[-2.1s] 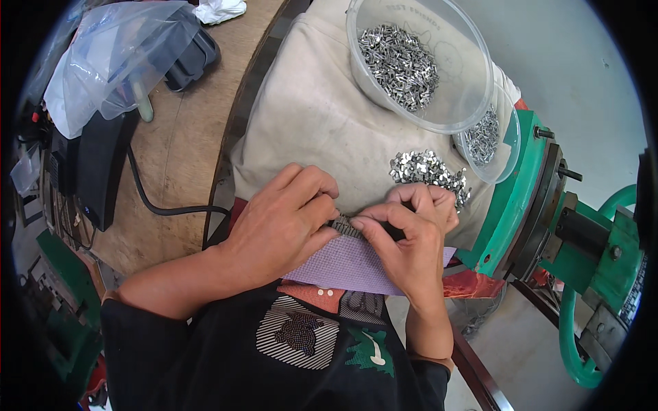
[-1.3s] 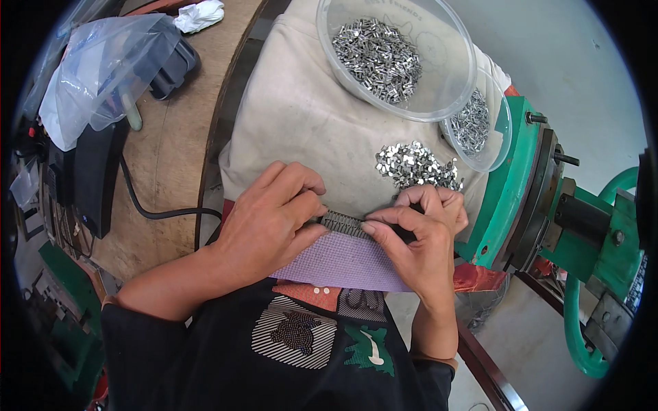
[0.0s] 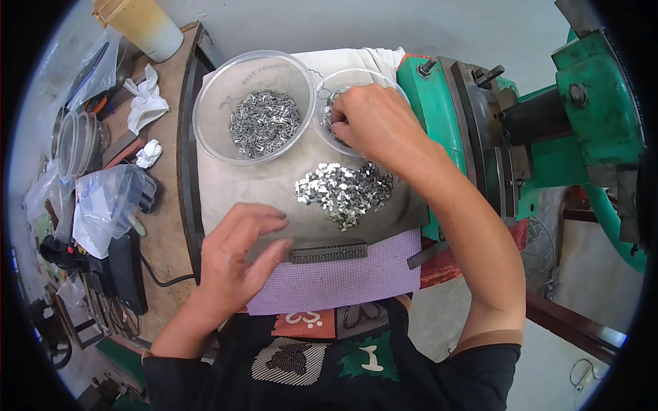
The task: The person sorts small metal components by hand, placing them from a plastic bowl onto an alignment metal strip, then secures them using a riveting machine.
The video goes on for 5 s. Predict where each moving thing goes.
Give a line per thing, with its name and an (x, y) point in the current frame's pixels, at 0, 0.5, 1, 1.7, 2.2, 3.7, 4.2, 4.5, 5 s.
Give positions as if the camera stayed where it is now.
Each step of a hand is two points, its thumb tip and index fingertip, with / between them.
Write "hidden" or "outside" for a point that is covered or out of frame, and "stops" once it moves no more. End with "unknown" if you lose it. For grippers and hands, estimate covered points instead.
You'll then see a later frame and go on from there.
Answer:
pinch of small metal components: (332, 121) (360, 106) (366, 101) (354, 102) (383, 138) (362, 241) hidden hidden hidden
left hand: (284, 243)/(278, 225) (354, 122)/(347, 101) (351, 103)/(348, 98) (346, 111)/(345, 106) (304, 170)/(303, 146) (312, 285)/(318, 259) (320, 281)/(340, 260) (292, 276)/(279, 254) (298, 272)/(288, 250)
right hand: (347, 122)/(352, 120) (358, 103)/(355, 108) (367, 94)/(357, 97) (358, 99)/(353, 102) (378, 142)/(379, 146) (365, 244)/(366, 233) (359, 246)/(361, 237) (355, 249)/(355, 239) (354, 252)/(355, 240)

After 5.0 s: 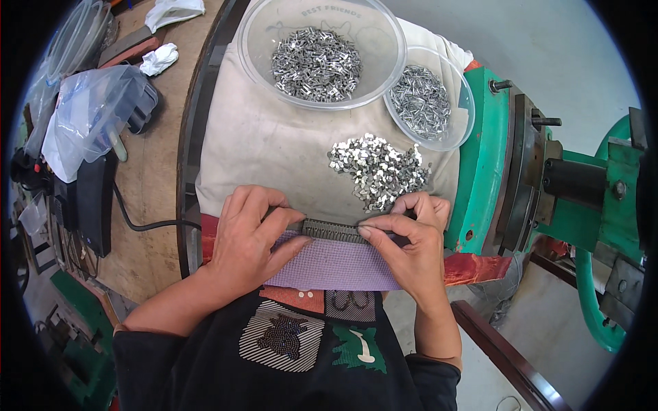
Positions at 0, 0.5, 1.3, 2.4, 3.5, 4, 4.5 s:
slotted metal alignment strip: (338, 231) (337, 232) (343, 234) (354, 230) (341, 236) stops
right hand: (363, 236)/(368, 224) (360, 238)/(367, 224) (374, 240)/(383, 226) (396, 237)/(397, 225) (472, 151)/(479, 149) (441, 225)/(452, 215) (426, 268)/(441, 255)

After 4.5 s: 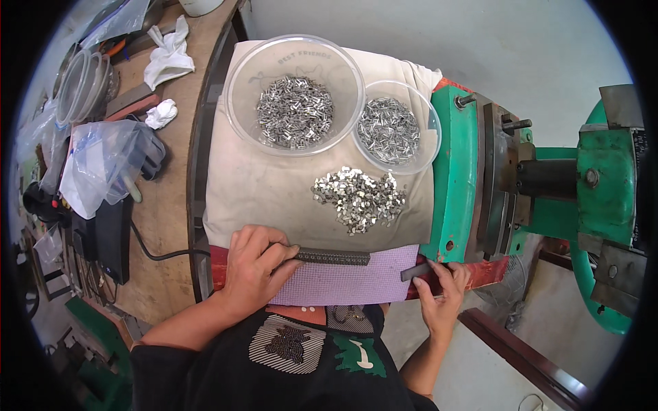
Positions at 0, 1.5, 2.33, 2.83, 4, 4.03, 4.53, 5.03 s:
slotted metal alignment strip: (332, 257) (323, 259) (325, 259) (331, 269) (496, 254) (496, 255) (487, 276) (487, 241)
flat dark metal cover strip: (419, 270) (323, 254) (324, 253) (330, 265) (501, 254) (500, 255) (490, 276) (490, 241)
left hand: (293, 267)/(290, 254) (291, 257)/(280, 254) (297, 265)/(286, 254) (292, 278)/(296, 259) (495, 229)/(495, 221) (495, 228)/(495, 221) (490, 246)/(492, 239) (471, 241)/(493, 233)
right hand: (419, 279)/(432, 265) (344, 268)/(345, 249) (345, 271)/(350, 249) (356, 276)/(363, 259) (486, 270)/(499, 271) (484, 271)/(498, 271) (473, 288)/(487, 290) (469, 258)/(487, 255)

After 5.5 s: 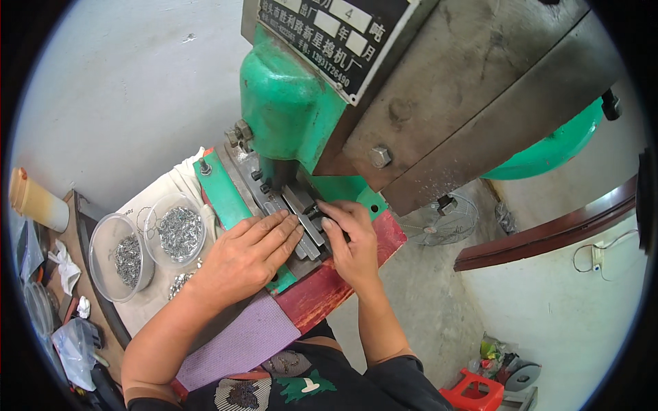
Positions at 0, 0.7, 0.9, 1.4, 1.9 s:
slotted metal alignment strip: (305, 238) (305, 238) (306, 232) (301, 225) (301, 225)
flat dark metal cover strip: (307, 236) (307, 236) (307, 229) (302, 222) (302, 222)
left hand: (275, 257)/(292, 230) (281, 259)/(296, 230) (288, 260)/(300, 230) (307, 265)/(265, 205) (309, 261)/(268, 203)
right hand: (325, 221)/(323, 204) (319, 208)/(317, 205) (322, 204)/(319, 201) (339, 200)/(333, 195) (561, 157)/(551, 135)

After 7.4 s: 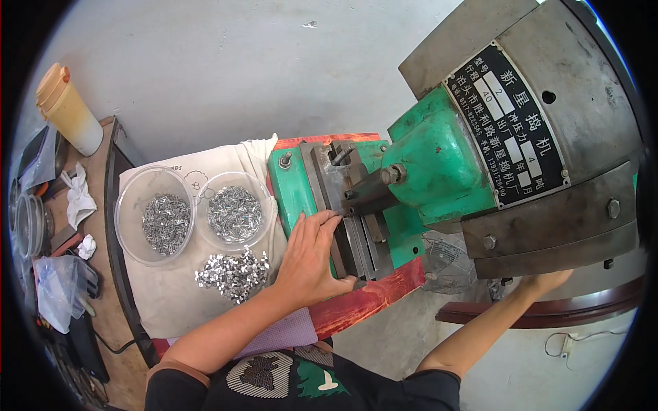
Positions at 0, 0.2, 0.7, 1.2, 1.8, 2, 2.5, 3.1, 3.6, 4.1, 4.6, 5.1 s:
slotted metal alignment strip: (357, 247) (357, 247) (376, 253) hidden hidden hidden hidden hidden (179, 219) (166, 174) (183, 168) (158, 199)
flat dark metal cover strip: (359, 245) (359, 245) (378, 251) hidden hidden hidden hidden hidden (177, 212) (164, 170) (211, 168) (174, 196)
left hand: (347, 279)/(337, 217) (349, 289)/(348, 233) (359, 277)/(374, 250) (366, 271)/(374, 246) (381, 255)/(382, 240) (387, 254)/(386, 242) (394, 276)/(392, 267) (353, 295)/(344, 293) (176, 224)/(184, 219) (177, 203)/(171, 185) (175, 195)/(175, 189) (167, 215)/(160, 198)
right hand: (557, 252)/(569, 241) (475, 256)/(484, 246) (399, 238)/(396, 244) (405, 234)/(405, 224) (379, 261)/(395, 258) (381, 263)/(396, 249) (395, 279)/(404, 261) (383, 303)/(380, 279) (199, 188)/(199, 195) (173, 166)/(176, 177) (195, 144)/(194, 152) (156, 183)/(161, 178)

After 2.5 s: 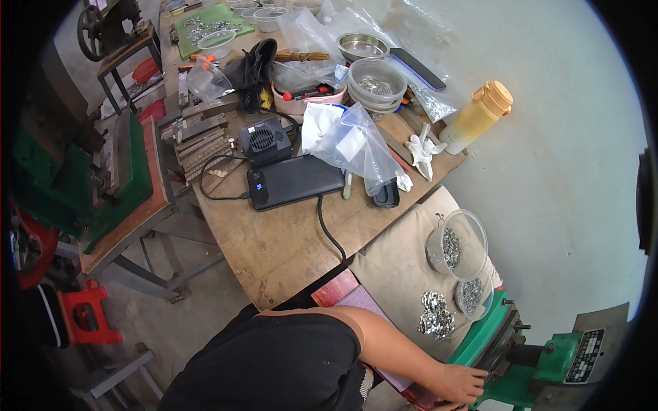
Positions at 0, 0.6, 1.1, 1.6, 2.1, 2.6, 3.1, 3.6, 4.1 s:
slotted metal alignment strip: hidden hidden (494, 276) (484, 240) (487, 248) (472, 243) (476, 236) (487, 238) (485, 239)
flat dark metal cover strip: hidden hidden (497, 274) (486, 238) (490, 264) (481, 256) (481, 247) (493, 248) (489, 251)
left hand: (460, 403)/(466, 398) (461, 387)/(452, 383) (486, 274)/(486, 276) (467, 255)/(471, 243) (468, 250)/(468, 246) (463, 254)/(467, 241) (464, 254)/(468, 237) (473, 254)/(475, 234) (471, 255)/(475, 234)
right hand: (459, 405)/(464, 403) (457, 406)/(459, 397) (509, 278)/(497, 276) (489, 242)/(477, 245) (496, 245)/(489, 245) (486, 241)/(480, 238) (484, 241)/(486, 235) (498, 238)/(490, 234) (495, 241)/(492, 233)

